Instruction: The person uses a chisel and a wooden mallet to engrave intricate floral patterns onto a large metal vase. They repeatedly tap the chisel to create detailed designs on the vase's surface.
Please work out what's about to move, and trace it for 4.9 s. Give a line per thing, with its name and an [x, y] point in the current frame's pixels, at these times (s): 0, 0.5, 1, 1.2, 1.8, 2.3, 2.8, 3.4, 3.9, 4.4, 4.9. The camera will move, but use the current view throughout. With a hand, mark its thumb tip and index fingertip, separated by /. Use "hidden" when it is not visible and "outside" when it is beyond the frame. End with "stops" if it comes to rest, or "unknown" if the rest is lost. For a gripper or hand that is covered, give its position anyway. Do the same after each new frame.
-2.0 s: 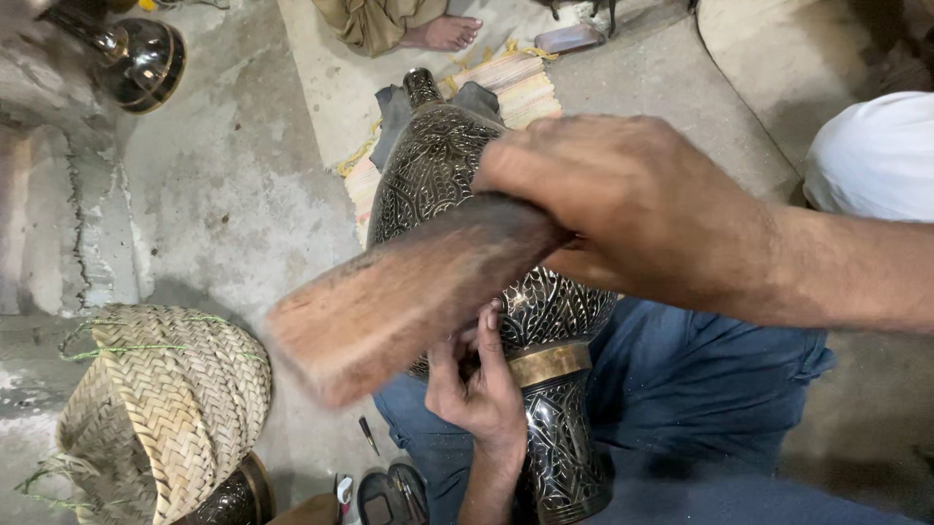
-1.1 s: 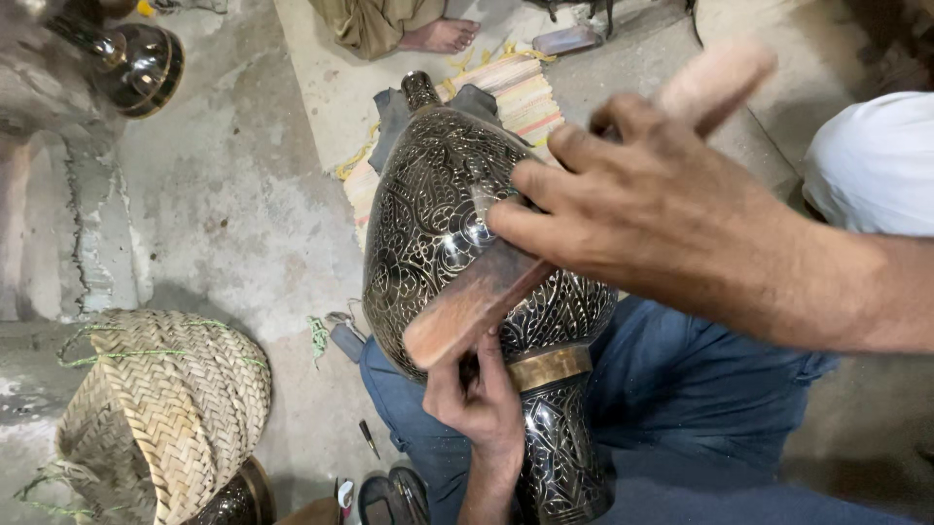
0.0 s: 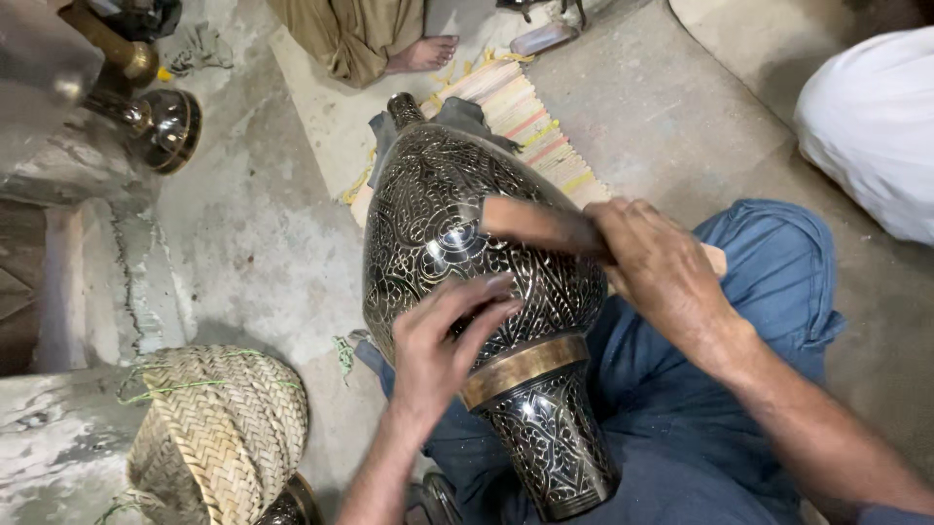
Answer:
wooden mallet stick: [598, 239] [668, 221] [629, 243] [636, 241] [659, 222] [625, 252] [624, 251] [578, 238] [599, 241] [575, 251] [573, 243]
small metal chisel: hidden [524, 275] [526, 274] [526, 273] [528, 272] hidden hidden hidden hidden hidden [486, 305]
left hand: [506, 317]/[500, 289] [528, 305]/[527, 264] [526, 303]/[523, 276] [526, 302]/[523, 264] [527, 303]/[528, 264] [531, 302]/[529, 270] [513, 298]/[505, 279] [498, 316]/[487, 302] [494, 318]/[484, 304] [495, 322]/[485, 313] [503, 318]/[490, 299]
right hand: [601, 264]/[589, 202] [638, 242]/[649, 198] [645, 257]/[631, 222] [629, 261]/[633, 223] [615, 254]/[633, 209] [638, 265]/[637, 227] [630, 262]/[629, 223] [593, 248]/[571, 203] [591, 232]/[583, 207] [587, 267]/[571, 223] [572, 274]/[569, 224]

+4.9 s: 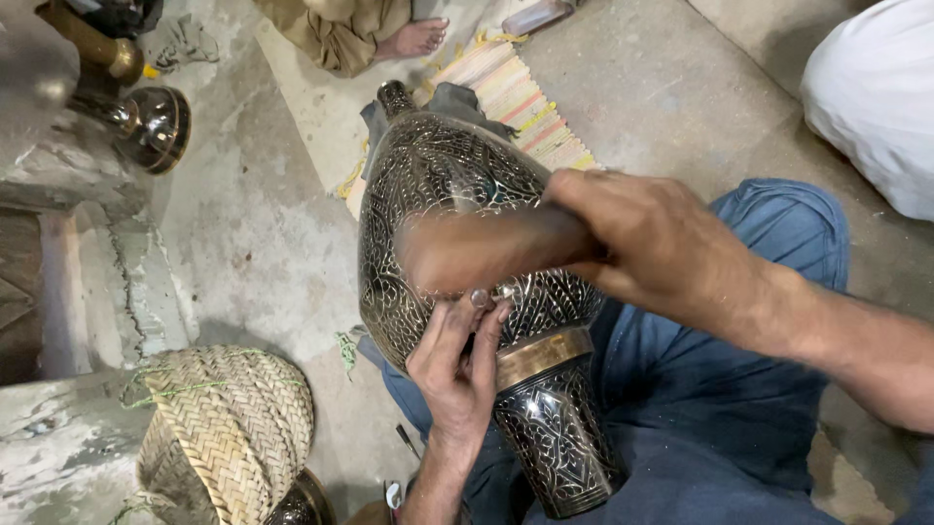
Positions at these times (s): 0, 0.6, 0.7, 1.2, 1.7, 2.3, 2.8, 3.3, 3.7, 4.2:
wooden mallet stick: [562, 236] [570, 243] [579, 249] [595, 225] [583, 196] [592, 189] [587, 225] [588, 226] [606, 212] [600, 227]
small metal chisel: [479, 303] [484, 282] [485, 278] [489, 261] [483, 275] [485, 272] [491, 276] [496, 279] [501, 282] hidden
left hand: [497, 316]/[483, 297] [500, 326]/[486, 306] [498, 329]/[490, 315] [499, 294]/[490, 270] [498, 300]/[485, 275] [498, 302]/[488, 275] [499, 300]/[492, 277] [500, 302]/[498, 284] [502, 309]/[497, 279] [504, 306]/[499, 272]
right hand: [563, 268]/[556, 217] [559, 263]/[553, 220] [593, 250]/[569, 218] [605, 248]/[584, 197] [601, 202]/[585, 167] [584, 227]/[588, 189] [616, 233]/[590, 196] [601, 225]/[591, 198] [620, 209]/[601, 171] [633, 240]/[611, 203]

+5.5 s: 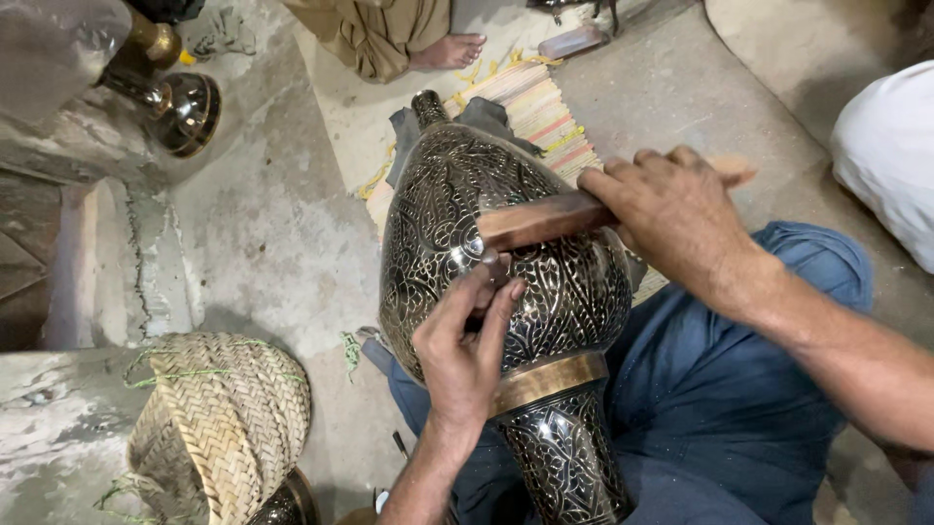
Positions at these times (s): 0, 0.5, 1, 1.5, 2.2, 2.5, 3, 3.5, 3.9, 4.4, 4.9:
wooden mallet stick: [613, 203] [585, 154] [598, 200] [593, 206] [644, 164] [636, 163] [604, 226] [603, 229] [602, 232] [598, 216] [617, 158]
small metal chisel: [499, 270] [498, 266] [495, 280] [503, 276] [510, 271] [510, 268] [510, 275] [510, 280] [507, 268] [505, 252] [511, 248]
left hand: [513, 295]/[497, 270] [512, 285]/[498, 262] [514, 291]/[500, 268] [517, 294]/[506, 269] [519, 302]/[511, 268] [515, 302]/[510, 271] [520, 300]/[514, 264] [521, 303]/[515, 275] [521, 300]/[518, 266] [517, 280]/[508, 252] [523, 283]/[513, 253]
right hand: [608, 224]/[591, 179] [572, 196]/[588, 164] [601, 215]/[583, 167] [598, 215]/[597, 177] [604, 203]/[615, 177] [600, 218]/[610, 171] [625, 247]/[612, 207] [622, 236]/[612, 204] [622, 244]/[612, 217] [606, 233]/[592, 198] [604, 197]/[614, 175]

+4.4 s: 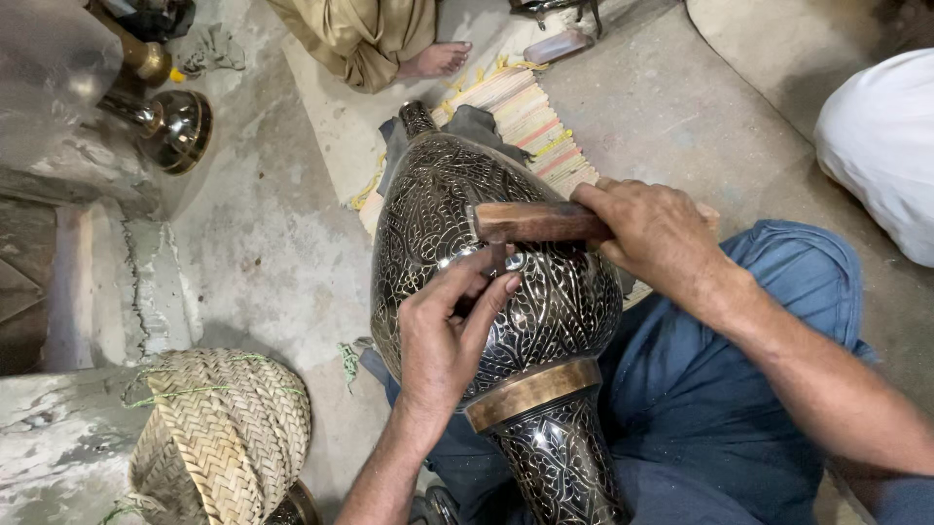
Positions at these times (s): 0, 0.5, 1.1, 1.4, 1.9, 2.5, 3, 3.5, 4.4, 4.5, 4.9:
wooden mallet stick: [591, 220] [606, 163] [588, 198] [593, 214] [617, 204] [594, 212] [590, 214] [593, 204] [565, 150] [552, 115] [554, 152]
small metal chisel: [498, 260] [503, 256] [504, 255] [503, 265] [498, 260] [497, 272] [497, 270] [482, 247] stops
left hand: [510, 287]/[501, 260] [516, 290]/[506, 260] [514, 291]/[503, 257] [515, 290]/[502, 260] [507, 297]/[503, 264] [509, 296]/[497, 266] [509, 295]/[497, 264] [495, 272]/[495, 241] [502, 272]/[489, 257] [500, 272]/[486, 252] [503, 274]/[484, 249]
right hand: [599, 237]/[584, 203] [595, 202]/[604, 179] [594, 229]/[597, 197] [599, 216]/[593, 188] [608, 219]/[610, 200] [589, 214]/[591, 202] [590, 215]/[594, 198] [604, 224]/[606, 189] [557, 163]/[555, 133] [551, 169]/[549, 127] [559, 169]/[561, 140]

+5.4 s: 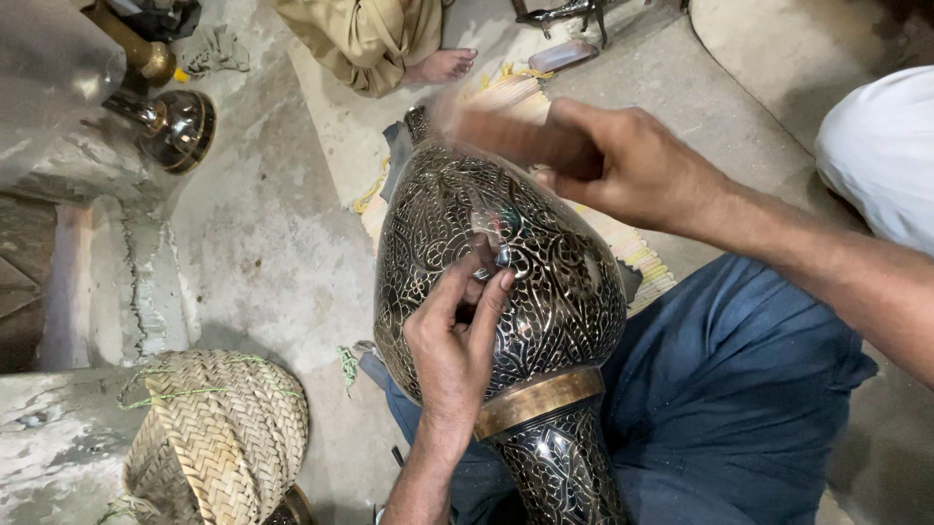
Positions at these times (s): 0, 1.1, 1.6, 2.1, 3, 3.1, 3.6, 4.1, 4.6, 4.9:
wooden mallet stick: [555, 147] [573, 190] [609, 217] [617, 209] [686, 151] [606, 228] [689, 164] [596, 219] [594, 182] [584, 159]
small metal chisel: [483, 255] [481, 263] [512, 254] [515, 252] [518, 247] [516, 255] [520, 248] [510, 249] [494, 242] [490, 237]
left hand: [503, 282]/[486, 258] [496, 285]/[489, 258] [518, 286]/[520, 256] [521, 285]/[518, 254] [520, 283]/[517, 250] [523, 282]/[527, 248] [520, 284]/[522, 256] [515, 276]/[521, 249] [505, 272]/[501, 244] [501, 270]/[493, 243]
right hand: [544, 187]/[557, 159] [582, 204]/[587, 177] [605, 232]/[598, 200] [622, 221]/[621, 196] [620, 187]/[630, 181] [621, 249]/[609, 213] [639, 180]/[671, 141] [621, 244]/[613, 202] [595, 195]/[588, 168] [585, 175]/[582, 141]

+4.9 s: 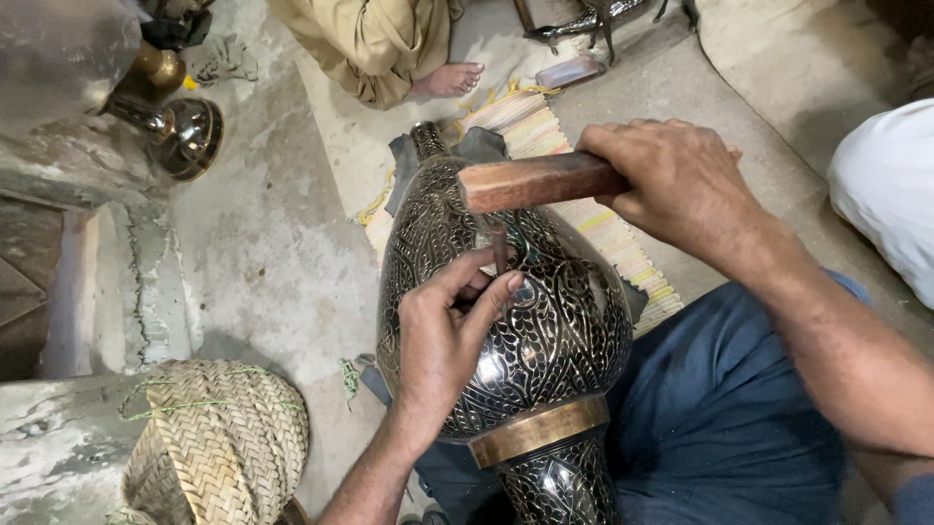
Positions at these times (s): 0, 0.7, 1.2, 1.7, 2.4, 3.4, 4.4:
wooden mallet stick: [595, 174] [581, 202] [609, 111] [615, 117] [593, 173] [603, 163] [575, 183]
left hand: [510, 286]/[502, 259] [515, 288]/[506, 271] [513, 284]/[504, 259] [511, 285]/[501, 259] [511, 287]/[504, 249] [516, 264]/[507, 248] [516, 266]/[508, 243]
right hand: [596, 189]/[593, 156] [600, 223]/[583, 190] [561, 160]/[579, 151] [567, 175]/[583, 159] [575, 217]/[572, 172] [603, 175]/[593, 145] [573, 201]/[566, 172]

